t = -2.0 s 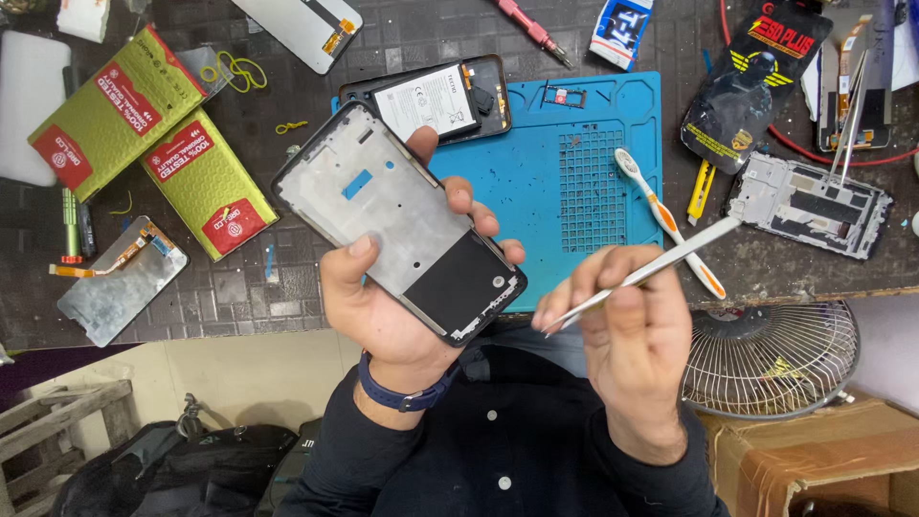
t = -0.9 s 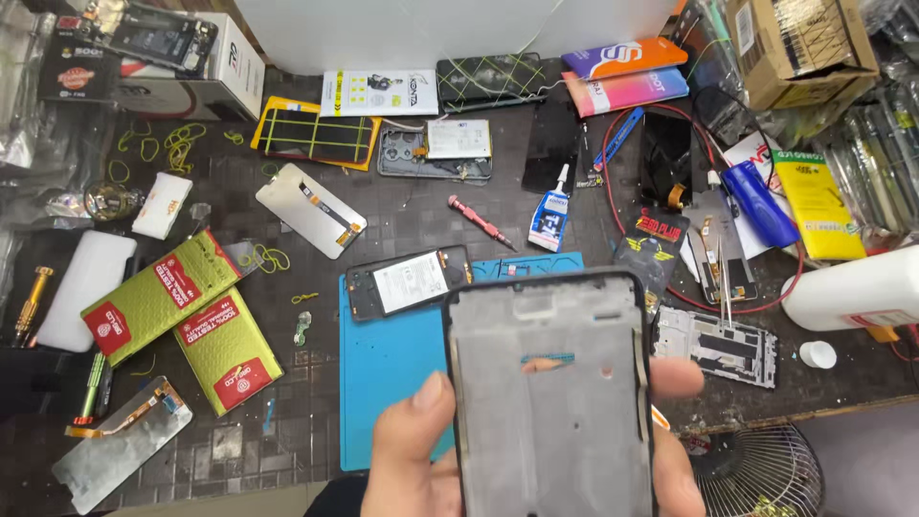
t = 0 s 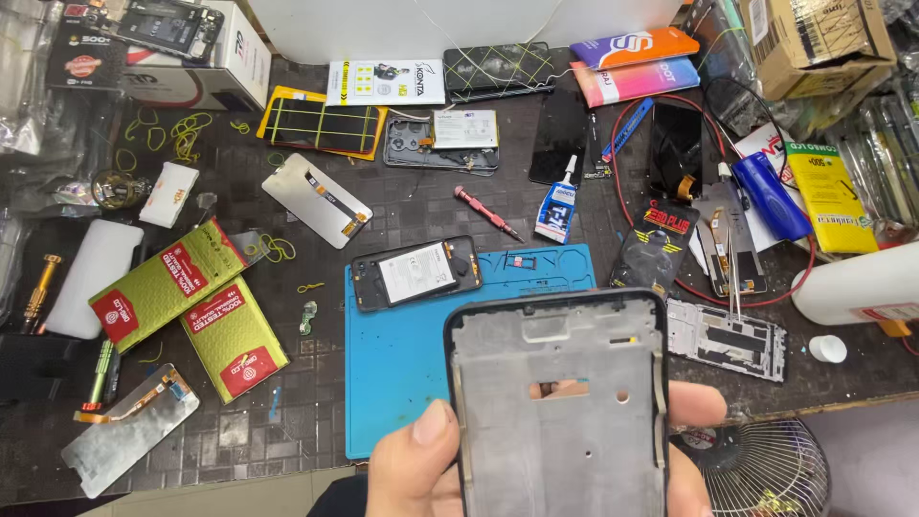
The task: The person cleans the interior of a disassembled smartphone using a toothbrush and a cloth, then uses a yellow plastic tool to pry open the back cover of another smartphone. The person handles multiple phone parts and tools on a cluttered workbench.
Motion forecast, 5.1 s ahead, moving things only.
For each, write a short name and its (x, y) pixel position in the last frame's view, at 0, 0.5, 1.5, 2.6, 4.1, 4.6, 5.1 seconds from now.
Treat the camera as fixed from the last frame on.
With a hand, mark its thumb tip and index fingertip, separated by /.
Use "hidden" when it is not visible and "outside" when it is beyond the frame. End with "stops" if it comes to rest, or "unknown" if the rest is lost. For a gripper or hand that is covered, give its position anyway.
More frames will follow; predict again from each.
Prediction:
silver and black phone midframe: (563, 460) (543, 465) (453, 371) (466, 382) stops
metal tweezers: hidden hidden (533, 323) (533, 323) (689, 288) (719, 287) (718, 293)
left hand: (440, 370)/(501, 373) (410, 393)/(475, 379) (407, 392)/(442, 344) (402, 398)/(393, 381) (436, 410)/(395, 386) (434, 410)/(397, 378) (423, 410)/(396, 375)
right hand: (561, 355)/(576, 336) (465, 288)/(509, 265) (486, 436)/(519, 351) (503, 422)/(494, 349) (705, 340)/(715, 328) (713, 332)/(746, 329) (506, 415)/(525, 397)

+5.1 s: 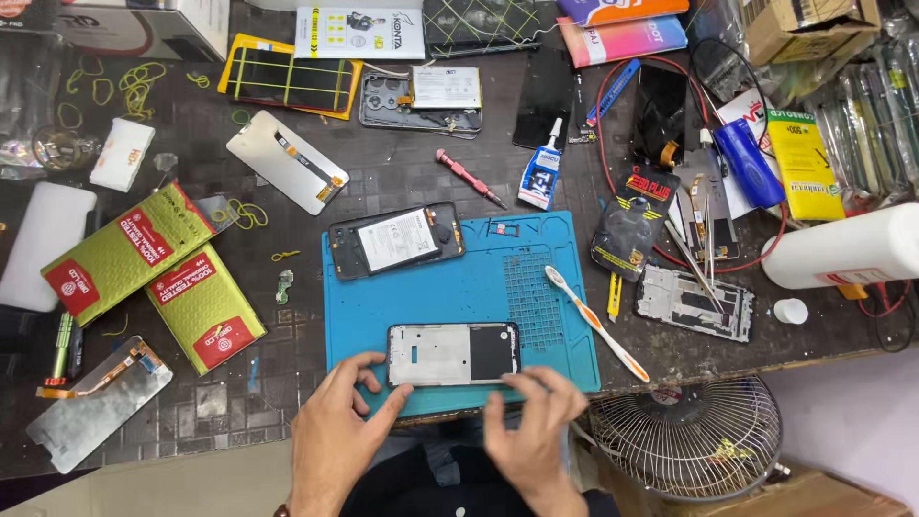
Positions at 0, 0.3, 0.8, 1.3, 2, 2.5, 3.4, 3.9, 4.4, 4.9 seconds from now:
silver and black phone midframe: (452, 355) (452, 353) (458, 339) stops
gold padded packet with red labels: (128, 254) (128, 254) (128, 254) (128, 254) (118, 262) outside (161, 251) stops
black ESD Plus screen protector pack: (633, 220) (633, 220) (633, 220) (633, 220) (633, 220) (633, 220) (633, 220) (633, 220) (640, 220) (752, 205)
left hand: (408, 390)/(378, 356) (405, 390)/(380, 356) (410, 398)/(389, 356) (290, 349)/(233, 321) (232, 300)/(193, 274) (181, 255)/(57, 234) (394, 334)/(355, 291) (379, 324)/(347, 291) (363, 322)/(334, 296) (358, 320)/(333, 295)
right hand: (490, 392)/(509, 373) (470, 405)/(498, 381) (474, 406)/(493, 376) (473, 410)/(496, 375) (474, 413)/(497, 386) (473, 412)/(497, 388) (618, 370)/(633, 354) (667, 330)/(686, 316) (607, 245)/(674, 221) (737, 228)/(740, 220)

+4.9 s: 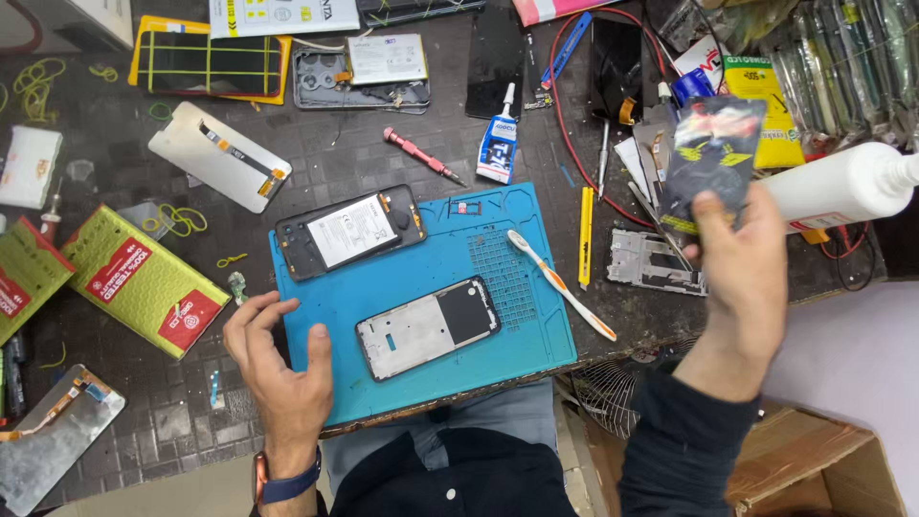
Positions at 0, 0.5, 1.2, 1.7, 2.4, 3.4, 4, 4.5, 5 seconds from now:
black ESD Plus screen protector pack: (711, 168) (572, 139) stops
large white plastic bottle: (833, 188) (833, 188) (833, 188) (833, 188) (838, 199) (881, 203) stops
blue electric glue remover tool: (694, 90) (694, 90) (694, 90) (694, 90) (694, 90) (694, 90) (730, 73) (717, 72) (719, 90)
yellow Combo LCD packet: (765, 109) (765, 109) (765, 109) (765, 109) (765, 109) (765, 109) (776, 78) (775, 94) (775, 107)
left hand: (320, 329)/(290, 306) (320, 326)/(292, 304) (314, 326)/(293, 308) (334, 336)/(305, 314) (341, 337)/(317, 316) (339, 336)/(315, 316) (326, 328)/(306, 314) stops
right hand: (701, 192)/(704, 183) (794, 221)/(909, 234) (752, 276)/(783, 254) outside (837, 190)/(897, 186) (776, 185)/(810, 130) (742, 117)/(734, 104) (731, 118)/(720, 99) (747, 165)/(798, 81)

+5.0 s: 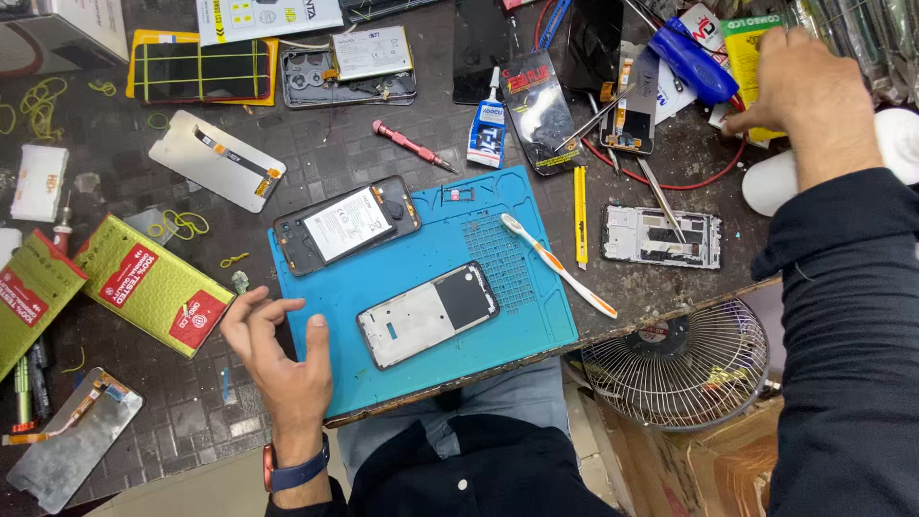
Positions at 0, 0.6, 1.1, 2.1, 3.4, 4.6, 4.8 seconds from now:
yellow Combo LCD packet: (755, 69) (749, 40) (753, 39) (753, 39) (753, 39) hidden hidden
small green cloth: hidden hidden hidden hidden (436, 342) (462, 364) (470, 354)
left hand: (319, 319)/(299, 305) (315, 319)/(295, 305) (320, 321)/(299, 307) (325, 321)/(304, 307) (429, 382)/(396, 337) (459, 375)/(447, 360) (459, 378)/(456, 342)
right hand: (731, 129)/(776, 39) (792, 52)/(804, 44) (759, 118)/(777, 114) (765, 101)/(797, 87) (468, 324)/(451, 335) (463, 385)/(469, 358) (472, 376)/(489, 356)

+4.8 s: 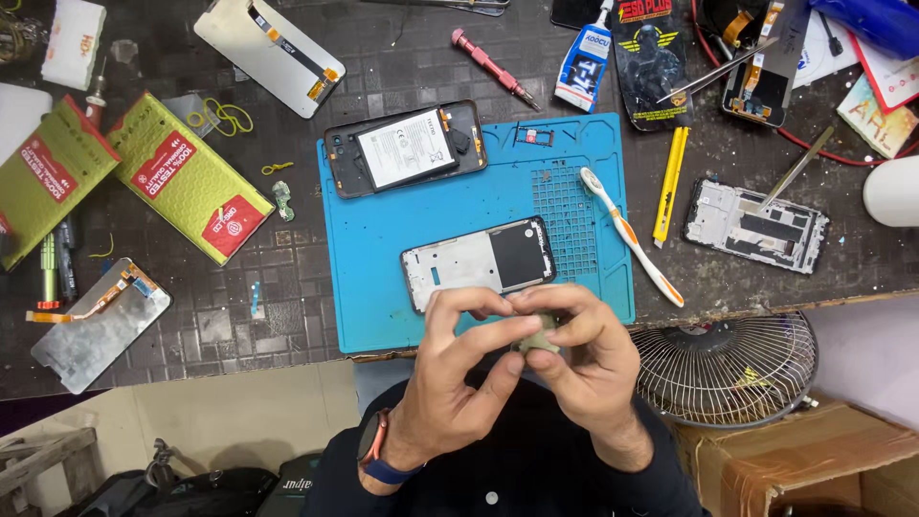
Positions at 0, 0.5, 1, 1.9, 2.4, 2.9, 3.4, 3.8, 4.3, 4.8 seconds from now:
small green cloth: (537, 336) (594, 252) (548, 244) (559, 241) (559, 259) (562, 287) (553, 252) (582, 283) (569, 245) (515, 219)
left hand: (521, 360)/(528, 323) (484, 318)/(455, 239) (471, 310)/(449, 237) stops
right hand: (534, 360)/(554, 339) (574, 255)/(592, 242) (556, 266)/(546, 242) (562, 259)/(555, 238) (568, 277)/(558, 257) (570, 308)/(559, 288) (558, 272)/(551, 250) (587, 299)/(585, 279) (572, 256)/(565, 242) (527, 243)/(509, 224)

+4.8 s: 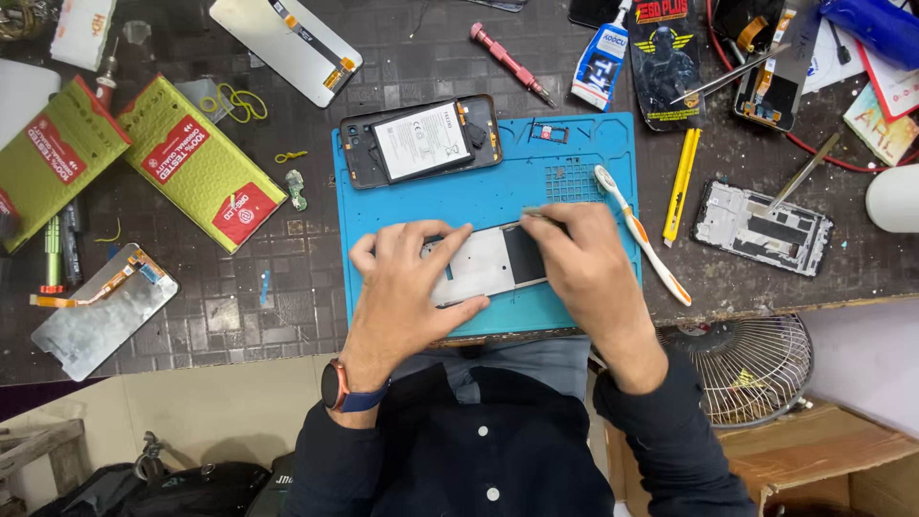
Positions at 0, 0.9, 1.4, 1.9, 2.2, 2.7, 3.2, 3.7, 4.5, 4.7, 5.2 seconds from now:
small green cloth: (533, 214) (453, 235) (506, 222) (433, 304) (590, 314) (743, 222) stops
white and orange toothbrush: (642, 234) (642, 234) (642, 234) (642, 234) (642, 234) (642, 234) (642, 234) (642, 234) (627, 248) (635, 238) (640, 233)
left hand: (486, 306)/(467, 230) (483, 313)/(395, 191) (478, 317)/(405, 202) (420, 312)/(419, 233) (442, 319)/(439, 258) (464, 311)/(456, 248) (480, 309)/(465, 225) (478, 316)/(435, 226) (472, 303)/(446, 226) (471, 303)/(444, 225) (471, 316)/(429, 234)
right hand: (544, 239)/(527, 219) (464, 265)/(450, 244) (509, 244)/(504, 229) (430, 344)/(433, 332) (589, 316)/(589, 297) (671, 279)/(716, 257) (653, 272)/(685, 254) (650, 277)/(683, 262) (627, 266)/(640, 263) (631, 260)/(648, 259) (636, 257)/(651, 256)

